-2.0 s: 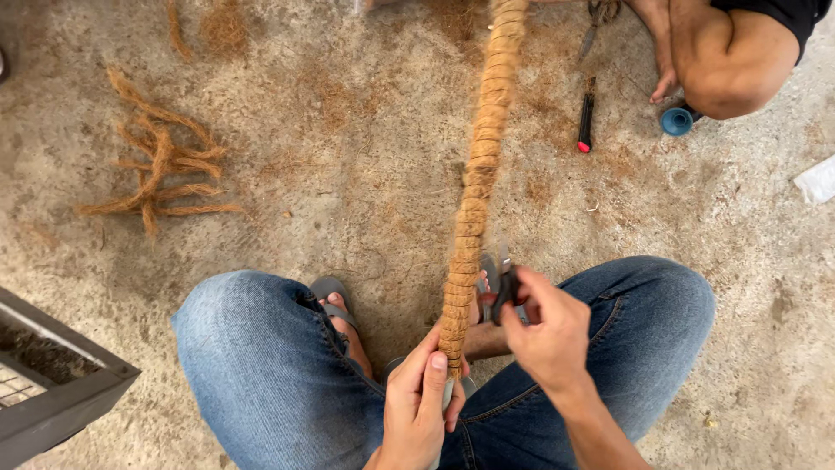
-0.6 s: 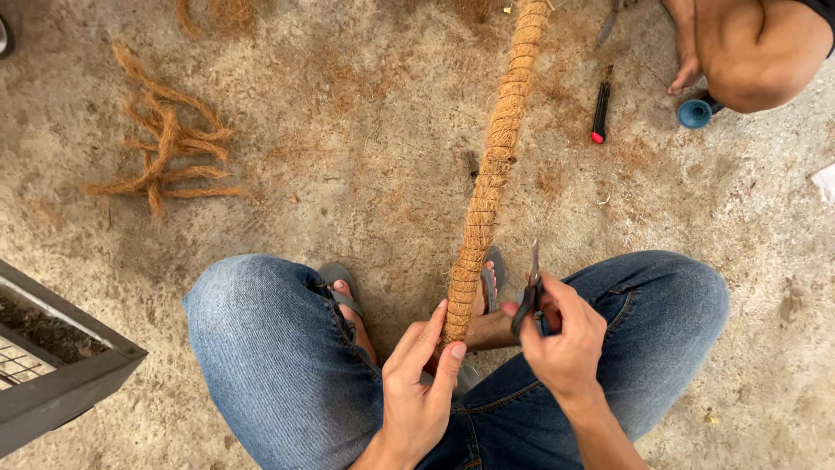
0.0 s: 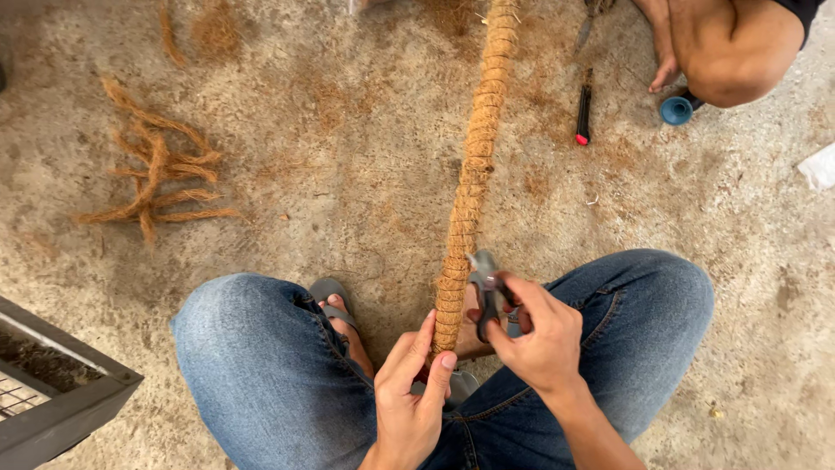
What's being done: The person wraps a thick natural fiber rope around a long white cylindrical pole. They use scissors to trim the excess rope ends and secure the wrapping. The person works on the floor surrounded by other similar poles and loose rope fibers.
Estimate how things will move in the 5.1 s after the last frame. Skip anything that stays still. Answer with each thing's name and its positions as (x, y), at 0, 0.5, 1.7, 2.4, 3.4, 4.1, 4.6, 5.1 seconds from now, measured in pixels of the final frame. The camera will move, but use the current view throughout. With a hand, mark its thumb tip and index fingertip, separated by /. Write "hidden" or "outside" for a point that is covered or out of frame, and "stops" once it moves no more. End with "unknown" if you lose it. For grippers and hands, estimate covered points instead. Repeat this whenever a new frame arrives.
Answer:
black-handled scissors: (487, 290) (511, 277) (491, 269) (494, 300) (511, 277) (519, 276) (524, 299) (504, 231)
left hand: (451, 354)/(435, 313) (439, 354)/(444, 316) (446, 376)/(467, 350) (438, 367)/(472, 341) (420, 357)/(471, 354) (427, 357)/(475, 352) (429, 352)/(473, 348) (427, 346)/(483, 353)
right hand: (493, 311)/(508, 276) (503, 296)/(510, 268) (493, 295)/(501, 264) (491, 326)/(500, 294) (505, 306)/(520, 267) (536, 305)/(537, 261) (526, 331)/(534, 277) (481, 252)/(475, 234)

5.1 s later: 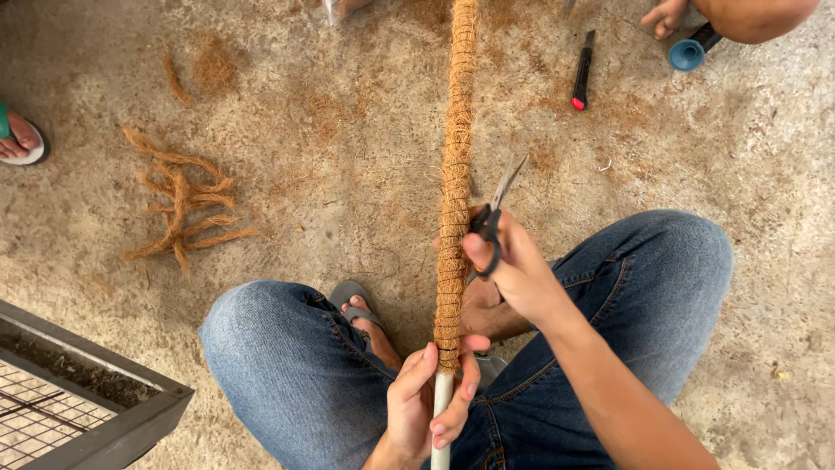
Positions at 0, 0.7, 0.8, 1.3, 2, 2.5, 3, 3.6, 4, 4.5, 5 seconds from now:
fiber-wrapped white pole: (457, 159) (451, 151) (447, 154) (452, 145) (443, 147) (441, 146) (452, 135) (459, 135) (438, 137) (444, 128) (462, 134)
black-handled scissors: (492, 217) (514, 271) (510, 279) (481, 266) (488, 287) (486, 286) (503, 269) (484, 256) (490, 289) (496, 271) (492, 258)
left hand: (426, 340)/(483, 342) (445, 343)/(467, 335) (446, 344)/(461, 331) (448, 341)/(461, 346) (442, 336)/(466, 326) (442, 332)/(465, 326) (444, 335)/(464, 328) (450, 330)/(461, 343) (445, 329)/(460, 344) (451, 328)/(464, 350) (446, 325)/(464, 342)
right hand: (468, 242)/(465, 223) (510, 297)/(517, 257) (511, 302)/(514, 262) (504, 285)/(490, 257) (498, 308)/(495, 270) (501, 297)/(490, 273) (509, 279)/(504, 253) (505, 267)/(498, 243) (490, 310)/(494, 272) (503, 294)/(504, 254) (506, 274)/(503, 250)

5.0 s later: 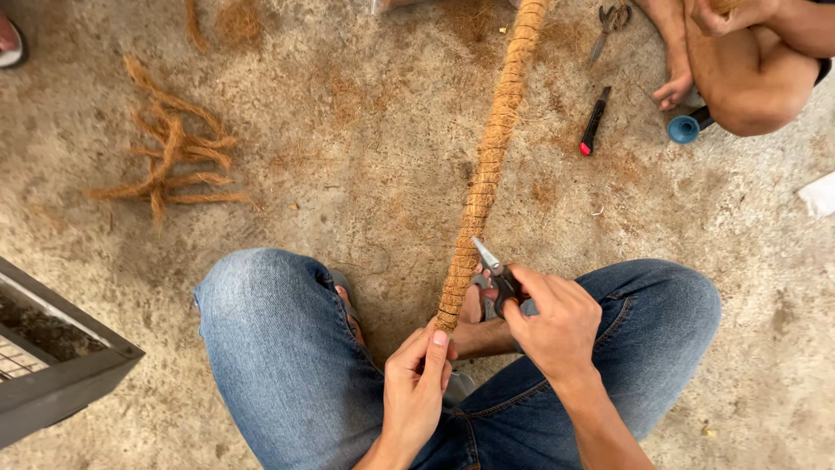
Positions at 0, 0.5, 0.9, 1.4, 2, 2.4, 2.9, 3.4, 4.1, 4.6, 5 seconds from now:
fiber-wrapped white pole: (493, 150) (509, 150) (510, 145) (523, 142) (520, 138) (482, 137) (496, 134) (497, 144) (492, 135) (498, 135) (515, 146)
black-handled scissors: (500, 274) (524, 234) (572, 190) (588, 183) (560, 205) (555, 204) (522, 197) (514, 207) (569, 179) (570, 208) (547, 214)
left hand: (443, 333)/(456, 353) (442, 336)/(446, 310) (444, 335)/(438, 305) (448, 334)/(440, 303) (441, 333)/(440, 304) (449, 345)/(447, 306) (447, 343)/(442, 306) (454, 351)/(449, 309) (450, 339)/(436, 305) (451, 340)/(445, 305) (456, 342)/(450, 306)
right hand: (509, 292)/(514, 267) (519, 266)/(540, 231) (562, 212)/(584, 182) (572, 207)/(600, 178) (554, 232)/(575, 193) (547, 230)/(567, 193) (518, 222)/(534, 195) (510, 239)/(526, 206) (568, 209)/(586, 172) (557, 236)/(592, 194) (551, 244)/(567, 207)

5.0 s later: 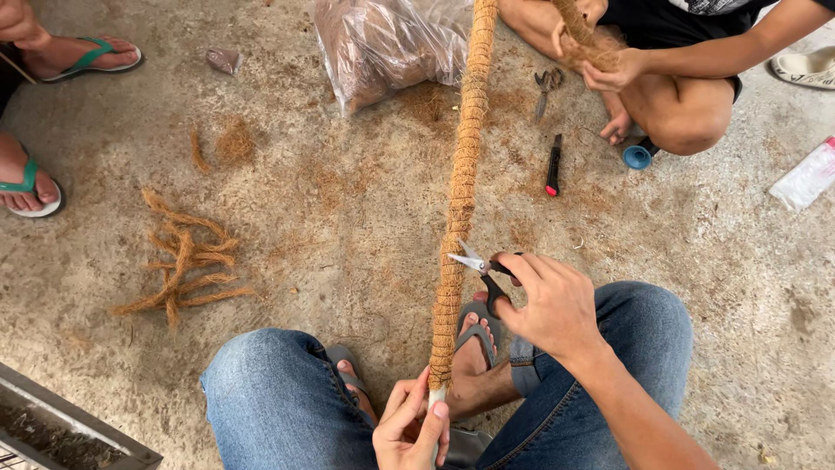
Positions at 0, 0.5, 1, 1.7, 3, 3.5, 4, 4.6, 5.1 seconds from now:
fiber-wrapped white pole: (459, 219) (455, 213) (453, 218) (459, 222) (455, 211) (435, 256) (396, 274) (403, 267) (410, 259)
black-handled scissors: (488, 270) (505, 265) (488, 278) (487, 255) (490, 261) (476, 323) (460, 349) (449, 312) (458, 309)
left hand: (440, 404)/(431, 370) (436, 401)/(424, 365) (443, 402)/(426, 369) (446, 405)/(428, 373) (449, 428)/(415, 394) (457, 467)/(454, 419) outside/(430, 451) (388, 469)/(413, 427) (395, 455)/(413, 417)
right hand: (499, 296)/(501, 262) (509, 285)/(510, 256) (502, 305)/(500, 268) (493, 279)/(501, 246) (460, 284)/(457, 273) (457, 363)/(439, 330) (437, 381)/(463, 332) (457, 330)/(460, 302) (458, 327)/(460, 298)

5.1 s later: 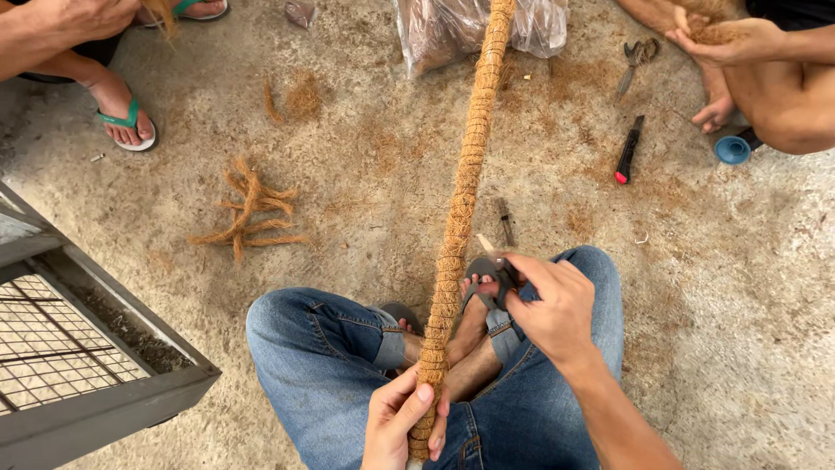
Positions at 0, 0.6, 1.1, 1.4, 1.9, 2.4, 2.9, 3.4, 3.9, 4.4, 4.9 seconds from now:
fiber-wrapped white pole: (461, 215) (429, 200) (432, 203) (451, 203) (465, 201) (472, 204) (473, 203) (472, 204) (474, 204) (477, 203) (480, 198)
black-handled scissors: (501, 268) (474, 341) (474, 344) (498, 305) (484, 303) (505, 290) (504, 277) (504, 280) (498, 272) (497, 267) (497, 265)
left hand: (426, 386)/(446, 359) (439, 349)/(427, 315) (438, 351)/(423, 320) (446, 363)/(431, 331) (454, 365)/(439, 333) (460, 370)/(447, 336) (458, 375)/(444, 338) stops
right hand: (499, 285)/(505, 258) (474, 359)/(480, 319) (479, 358)/(486, 327) (486, 315)/(504, 290) (489, 320)/(491, 294) (484, 306)/(508, 277) (498, 295)/(512, 268) (495, 301)/(510, 275) (488, 289)/(504, 262) (488, 286)/(504, 261) (482, 278)/(501, 256)

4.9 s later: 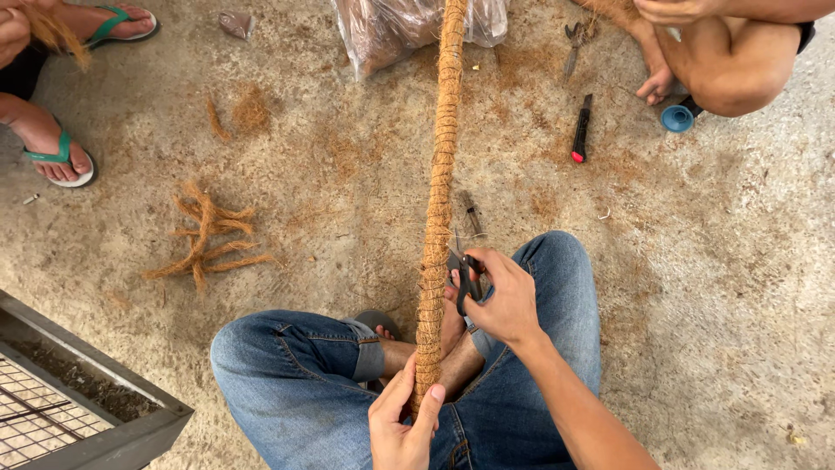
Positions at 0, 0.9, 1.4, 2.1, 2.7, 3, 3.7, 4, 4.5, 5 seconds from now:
fiber-wrapped white pole: (440, 202) (444, 206) (438, 206) (445, 200) (446, 199) (446, 199) (456, 201) (460, 204) (468, 210) (465, 212)
black-handled scissors: (465, 269) (477, 259) (479, 253) (480, 247) (485, 235) (480, 210) (488, 210) (520, 202) (513, 203) (492, 224)
left hand: (439, 388)/(422, 351) (440, 390)/(422, 353) (433, 396)/(421, 358) (434, 397)/(423, 358) (432, 396)/(420, 359) (432, 398)/(418, 361) (434, 398)/(419, 361) (435, 400)/(423, 363) (438, 410)/(429, 372) (439, 417)/(431, 376)
right hand: (451, 283)/(467, 259) (472, 275)/(485, 252) (459, 276)/(487, 247) (474, 268)/(492, 245) (466, 257)/(492, 229) (477, 233)/(491, 208) (479, 232)/(501, 207) (498, 219)/(521, 200) (484, 224)/(501, 205) (487, 251)/(500, 220)

